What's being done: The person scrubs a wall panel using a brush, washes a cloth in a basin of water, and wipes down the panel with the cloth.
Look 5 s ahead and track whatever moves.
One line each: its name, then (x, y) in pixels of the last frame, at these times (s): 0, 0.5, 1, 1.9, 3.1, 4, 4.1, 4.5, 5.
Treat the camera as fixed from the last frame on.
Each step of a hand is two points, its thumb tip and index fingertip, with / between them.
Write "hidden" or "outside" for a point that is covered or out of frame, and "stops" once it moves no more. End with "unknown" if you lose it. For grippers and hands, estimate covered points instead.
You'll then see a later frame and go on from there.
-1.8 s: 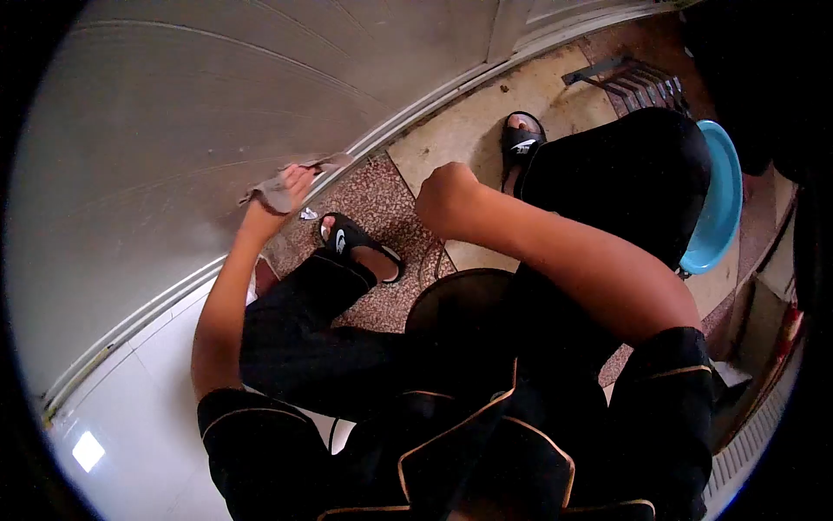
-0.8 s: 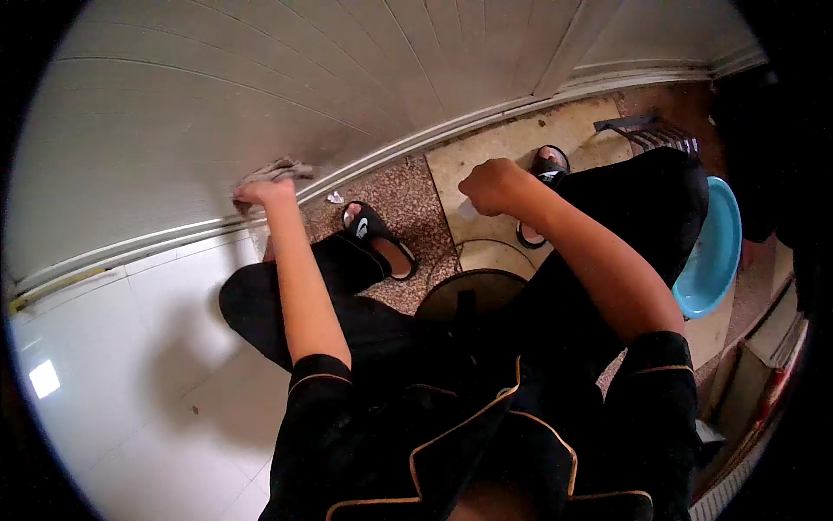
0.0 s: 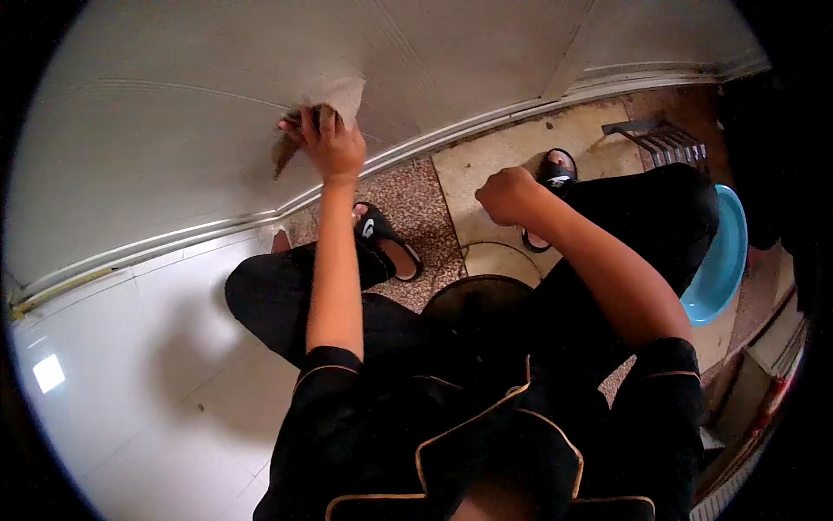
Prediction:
grey-brown cloth: (325, 107) (158, 158) (339, 161) (683, 163) (726, 251) (716, 248) (709, 248) stops
blue and white scrub brush: (475, 212) (471, 220) (583, 244) (700, 277) (692, 274) stops
left hand: (348, 113)/(336, 95) (201, 145)/(167, 141) (338, 158)/(323, 155) (701, 121)/(691, 119) (739, 251)/(734, 246) (698, 237)/(725, 246) (690, 235)/(718, 247) (705, 233)/(719, 243) (711, 234)/(722, 251)
right hand: (499, 212)/(496, 206) (485, 215)/(482, 210) (478, 211)/(482, 208) (696, 283)/(693, 290) (730, 264)/(737, 248) (709, 269)/(732, 255) (702, 260)/(724, 247) (703, 266)/(715, 250) (710, 273)/(718, 258)

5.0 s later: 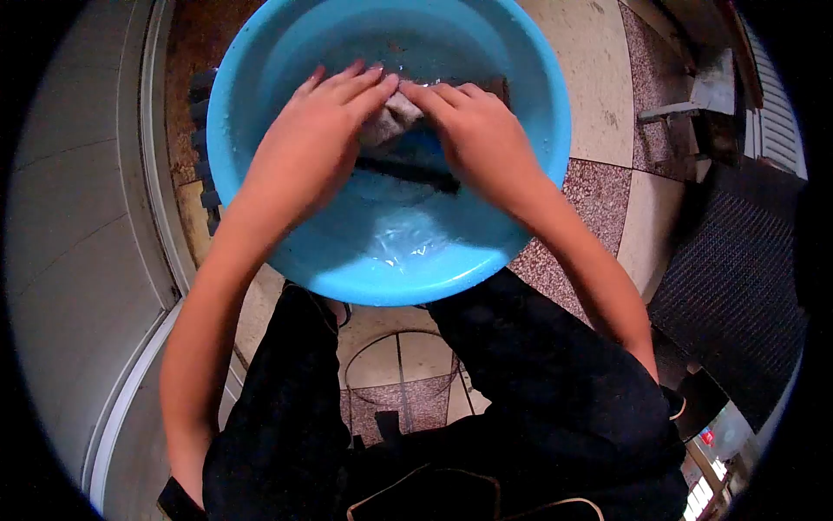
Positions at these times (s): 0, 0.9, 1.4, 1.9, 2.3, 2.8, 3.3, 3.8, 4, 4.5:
grey-brown cloth: (393, 115) (401, 87) (374, 96) (357, 103) (447, 86) hidden hidden hidden hidden hidden
left hand: (340, 117)/(394, 72) (274, 14)/(351, 12) (260, 37)/(345, 22) (321, 74)/(339, 44) (443, 131)/(440, 61) (342, 113)/(351, 69) (302, 107)/(324, 62) (281, 107)/(308, 61) (269, 107)/(296, 60) (265, 121)/(299, 67)
right hand: (446, 112)/(415, 80) (482, 52)/outside (435, 89)/outside (425, 98)/(374, 58) (430, 95)/(413, 74) (370, 50)/(336, 42) (374, 60)/(328, 47) (373, 53)/(319, 41) (387, 64)/(348, 39) (389, 79)/(348, 58)

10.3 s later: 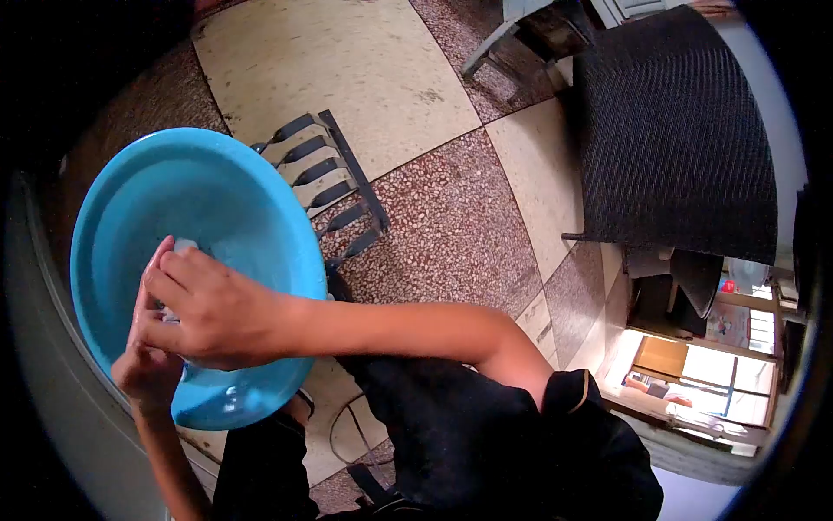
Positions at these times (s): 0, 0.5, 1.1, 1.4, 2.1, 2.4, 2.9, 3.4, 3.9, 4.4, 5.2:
grey-brown cloth: (169, 314) (174, 274) (184, 236) (148, 324) (162, 311) (138, 308) (157, 294) (175, 303) (158, 298) (149, 327) (183, 318)
blue and white scrub brush: (186, 246) (186, 246) (186, 246) (186, 246) (186, 246) (186, 246) (186, 246) (175, 276) (174, 290) (171, 304) (191, 304)
thin dark scraper strip: hidden (202, 337) (202, 337) (202, 337) (202, 337) (202, 337) (202, 337) (202, 337) (180, 334) (192, 336) (192, 302)
left hand: (162, 342)/(157, 280) (127, 308)/(142, 244) (106, 289)/(131, 253) (98, 290)/(147, 247) (177, 300)/(162, 285) (150, 281)/(152, 276) (175, 287)/(156, 285) (178, 308)/(151, 277) (180, 304)/(160, 278) (170, 313)/(161, 280) (191, 313)/(162, 282)
right hand: (170, 331)/(155, 314) (159, 285)/(157, 256) (162, 271)/(172, 244) (207, 393)/(109, 289) (196, 313)/(163, 251) (192, 278)/(169, 249) (229, 259)/(208, 249) (260, 285)/(248, 265) (237, 334)/(214, 325) (245, 331)/(217, 317) (223, 301)/(245, 300)

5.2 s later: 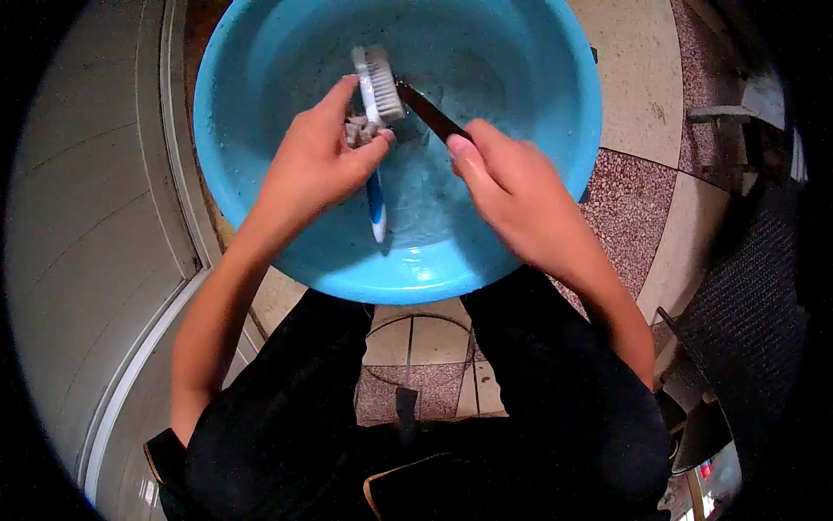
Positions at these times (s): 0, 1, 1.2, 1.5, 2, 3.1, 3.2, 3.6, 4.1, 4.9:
grey-brown cloth: (361, 132) (350, 129) (331, 123) (334, 131) (346, 122) (329, 121) (326, 131) (322, 139) (324, 89) (257, 153)
blue and white scrub brush: (375, 124) (381, 127) (365, 119) (378, 127) (394, 111) (452, 85) (448, 85) (438, 91) (436, 87) (402, 129)
thin dark scraper strip: (436, 119) (429, 87) (429, 94) (472, 119) (467, 77) (412, 132) stops
blue plastic basin: (397, 130) (397, 130) (397, 130) (397, 130) (397, 130) (397, 130) (397, 130) (397, 130) (394, 116) (398, 108)
left hand: (380, 132)/(357, 79) (394, 128)/(379, 77) (387, 122)/(368, 76) (397, 121)/(386, 80) (413, 119)/(396, 56) (327, 40)/(369, 63) (326, 41)/(353, 83) (336, 47)/(329, 97) (347, 95)/(350, 50) (297, 138)/(306, 167)
right hand: (460, 145)/(474, 162) (442, 122)/(457, 140) (458, 134)/(473, 149) (514, 180)/(527, 184) (507, 160)/(517, 149) (468, 141)/(455, 151) (460, 137)/(453, 155) (452, 141)/(450, 158) (472, 135)/(482, 131) (483, 143)/(501, 138)

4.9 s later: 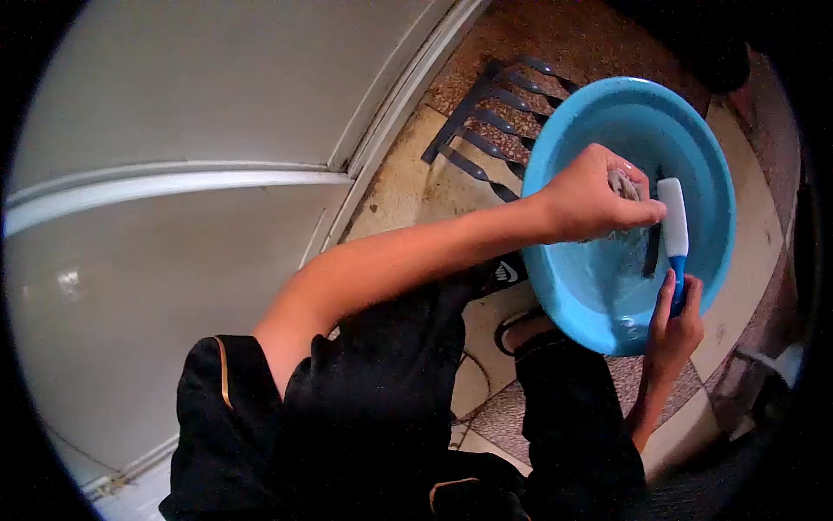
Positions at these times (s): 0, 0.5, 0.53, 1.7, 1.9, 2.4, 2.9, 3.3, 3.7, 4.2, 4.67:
grey-brown cloth: (625, 189) (532, 106) (532, 103) (375, 162) (356, 174) (371, 158) (390, 139) (386, 135) (374, 133) (396, 158) (388, 152)
blue and white scrub brush: (677, 247) (692, 256) (700, 255) (682, 251) (694, 262) (666, 240) (637, 202) stops
blue plastic basin: (629, 216) (638, 222) (640, 221) (651, 228) (647, 229) (642, 232) (633, 218) stops
left hand: (668, 217)/(639, 224) (582, 124)/(557, 142) (580, 121)/(555, 139) (389, 154)/(378, 150) (366, 171)/(343, 154) (375, 163)/(363, 133) (389, 151)/(387, 107) (390, 148)/(388, 105) (384, 142)/(381, 118) (403, 161)/(401, 129) (400, 158)/(399, 134)
right hand: (675, 278)/(679, 281) (692, 288)/(693, 293) (693, 286)/(694, 291) (678, 272)/(680, 305) (694, 283)/(690, 313) (662, 264)/(658, 302) (633, 232)/(623, 260) (629, 233)/(620, 255) stops

